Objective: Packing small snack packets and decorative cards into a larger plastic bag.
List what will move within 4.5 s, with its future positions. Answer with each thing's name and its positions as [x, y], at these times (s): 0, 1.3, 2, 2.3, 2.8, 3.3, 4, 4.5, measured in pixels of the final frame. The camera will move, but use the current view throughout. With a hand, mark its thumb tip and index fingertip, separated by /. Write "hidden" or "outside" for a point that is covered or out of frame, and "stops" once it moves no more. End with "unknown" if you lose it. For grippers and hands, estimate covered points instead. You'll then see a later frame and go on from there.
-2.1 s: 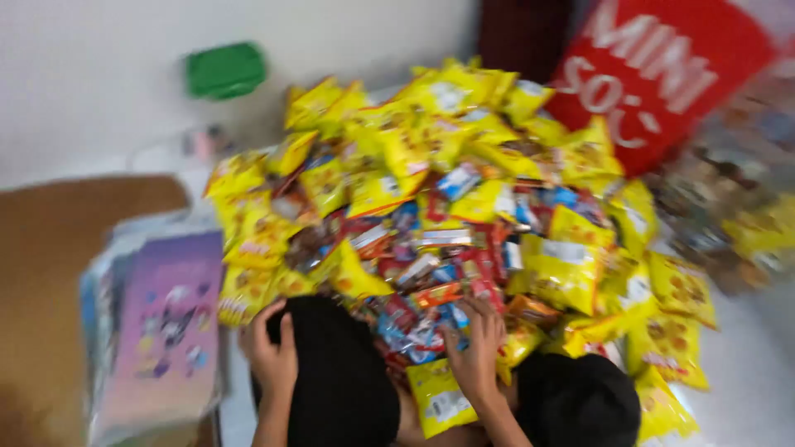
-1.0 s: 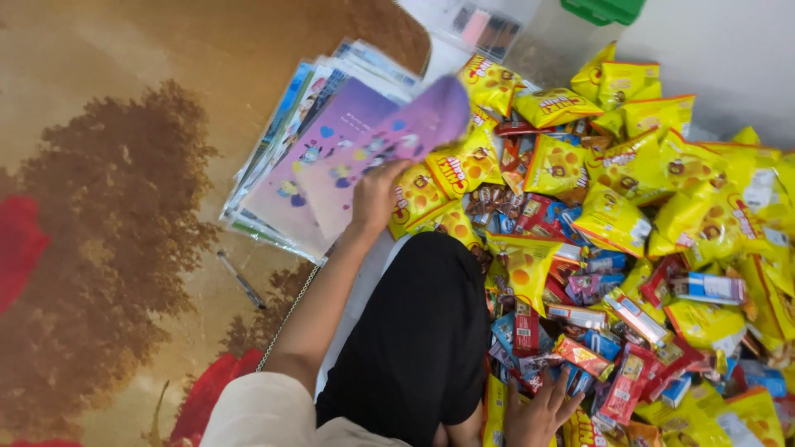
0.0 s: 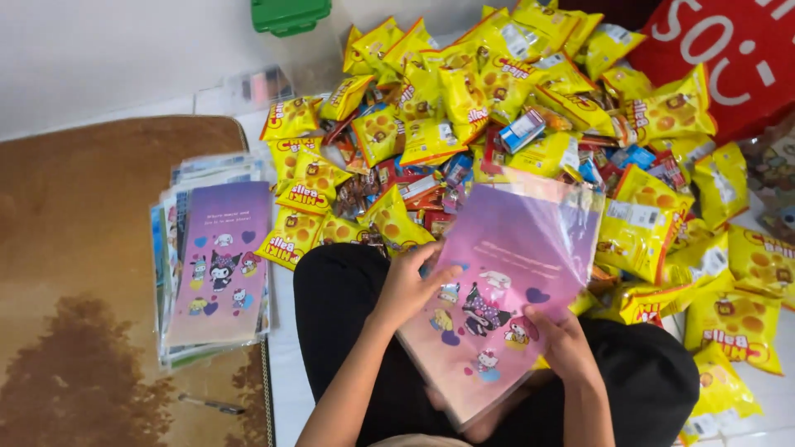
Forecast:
purple cartoon gift bag: [497, 298] [451, 346] [462, 349] [461, 349] [465, 354] [465, 354] [464, 355] [460, 347]
yellow Chiki Balls packet: [395, 221] [395, 221] [395, 221] [395, 221] [395, 221] [395, 221] [379, 215] [365, 204]
left hand: [460, 269]/[457, 254] [449, 269]/[444, 282] [445, 288]/[448, 286] [430, 303]/[461, 279] [428, 271]/[434, 250] [463, 285]/[444, 259] [429, 252]/[423, 238] [422, 235]/[402, 216]
right hand: [528, 308]/[533, 318] [492, 302]/[499, 287] [512, 319]/[511, 293] [524, 336]/[505, 282] [530, 360]/[507, 305] [529, 360]/[520, 306] [538, 361]/[521, 303] [527, 339]/[512, 289]

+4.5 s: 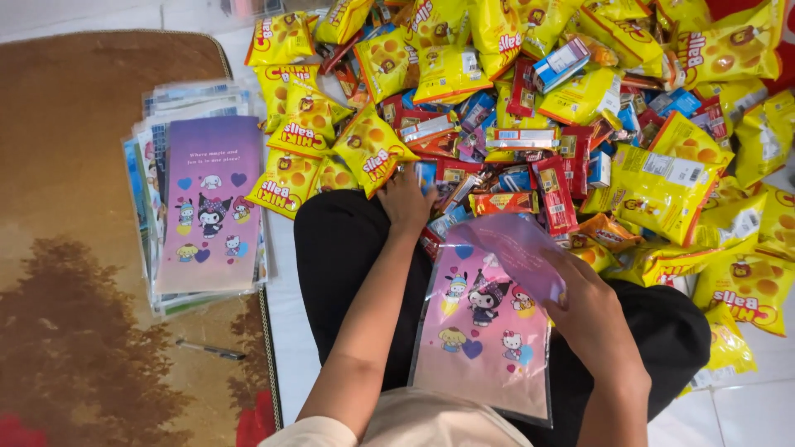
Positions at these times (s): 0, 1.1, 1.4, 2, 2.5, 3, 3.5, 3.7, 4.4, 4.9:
purple cartoon gift bag: [487, 317] [488, 285] [481, 286] [482, 297] stops
small pink and white snack packet: hidden [531, 204] [514, 209] [482, 220] stops
white and orange wafer packet: [426, 129] [426, 129] [426, 129] [426, 129] [443, 130] [430, 136] [514, 198] [511, 203] [504, 220] [504, 220]
left hand: [433, 186]/[412, 164] [521, 220]/[539, 185] [493, 213]/[508, 186] [481, 217]/[488, 206] [440, 147]/[439, 120] [443, 140]/[429, 126] [529, 204]/[523, 196] [521, 220]/[534, 205] [426, 140]/[434, 117] [447, 144]/[433, 135]
right hand: [552, 306]/[540, 252] [555, 252]/[565, 194] [551, 252]/[561, 196] [536, 257]/[538, 208] [540, 255]/[538, 207] [540, 254]/[538, 207] [536, 252]/[534, 203] [535, 252]/[535, 203] [539, 261]/[537, 213] [536, 258]/[534, 208]

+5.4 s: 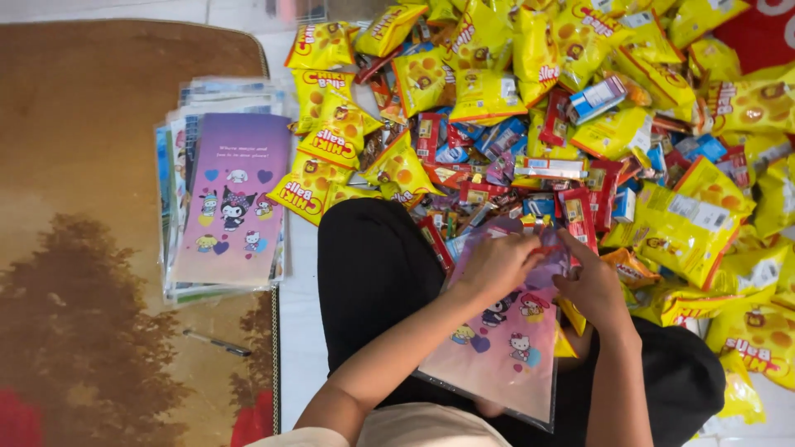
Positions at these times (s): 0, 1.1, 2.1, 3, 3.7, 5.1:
small brown candy packet: hidden [386, 148] [556, 250] hidden hidden hidden
left hand: [543, 258]/[539, 249] [428, 152]/[423, 136] [547, 243]/[547, 242] [417, 190]/[437, 183] [429, 210]/[443, 187] [534, 267]/[544, 263]

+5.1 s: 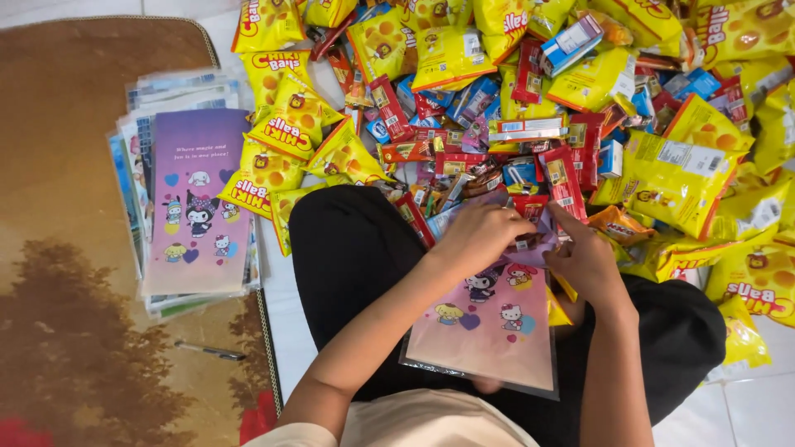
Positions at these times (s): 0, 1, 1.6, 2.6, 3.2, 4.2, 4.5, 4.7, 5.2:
purple cartoon gift bag: [487, 298] [491, 303] [589, 222] [550, 130] [592, 138] [558, 99] [520, 106] [513, 108] [543, 107]
left hand: [521, 239]/[530, 234] [466, 212]/[468, 216] [523, 164]/[539, 171] [489, 238]/[463, 208] [501, 233]/[489, 204] [458, 207]/[471, 190] [446, 204]/[481, 197] [422, 197]/[460, 191] [453, 202]/[469, 181]
right hand: [551, 260]/[550, 208] [575, 248]/[559, 216] [752, 201]/[746, 187] [545, 216]/[598, 197] [522, 249]/[534, 226] [515, 240]/[548, 192] [515, 242]/[538, 183] [517, 238]/[540, 181] [513, 234]/[544, 187]

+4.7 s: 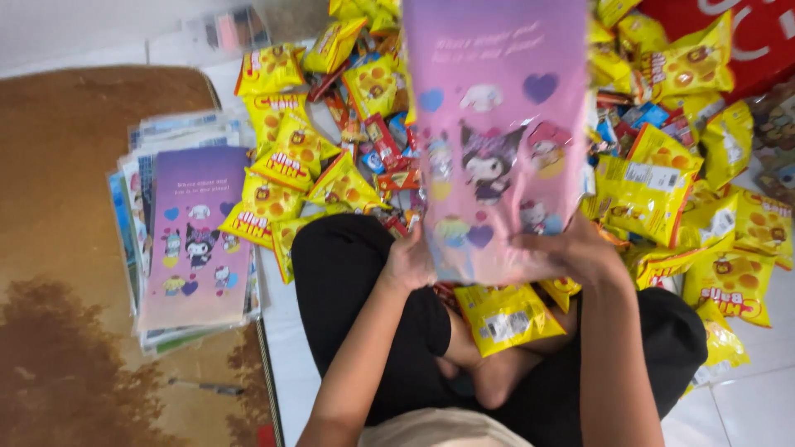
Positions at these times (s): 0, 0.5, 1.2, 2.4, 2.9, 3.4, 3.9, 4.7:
purple cartoon gift bag: [497, 137] [522, 136] [536, 134] [562, 148] [523, 180] [534, 173] stops
left hand: [418, 219]/[453, 213] [447, 223]/[460, 204] [454, 220]/[456, 190] [480, 251]/[471, 209] [464, 234]/[464, 233] [439, 229]/[439, 214] [446, 237]/[445, 220] [432, 222]/[438, 220]
right hand: [509, 248]/[525, 199] [504, 248]/[529, 206] [509, 241]/[528, 198] [512, 265]/[516, 233] [520, 258]/[524, 252] [532, 244]/[542, 262] [533, 239]/[546, 261] [561, 241]/[544, 241]

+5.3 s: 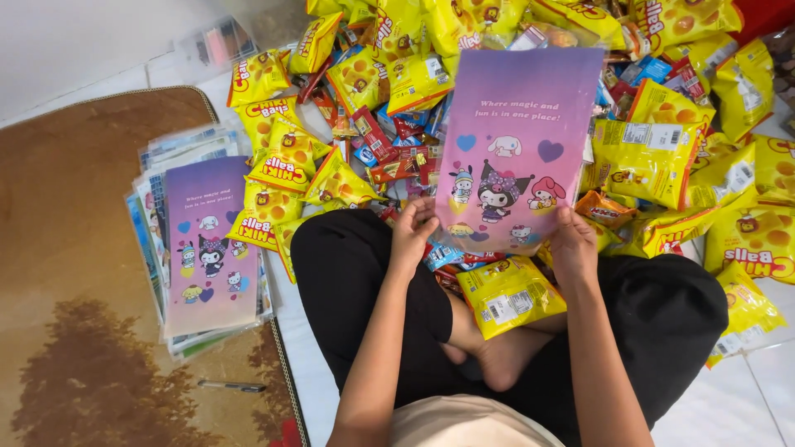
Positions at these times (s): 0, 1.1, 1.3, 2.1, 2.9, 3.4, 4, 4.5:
purple cartoon gift bag: [515, 149] [511, 173] [508, 209] [519, 229] [527, 242] [515, 238] [500, 247] [504, 218]
large yellow snack bag: [642, 161] [629, 163] [636, 162] [719, 127] outside outside [616, 122] hidden
left hand: [439, 221]/[436, 201] [453, 166]/[422, 139] [450, 158]/[422, 146] [438, 172]/[476, 171] [469, 201]/[467, 212] [456, 215]/[459, 224] [440, 216]/[435, 215] [432, 194]/[430, 201]
right hand: [568, 206]/[547, 209] [617, 172]/[624, 189] [623, 169]/[628, 188] [731, 161]/[746, 150] outside outside [637, 174]/[711, 106] [621, 236]/[664, 120]

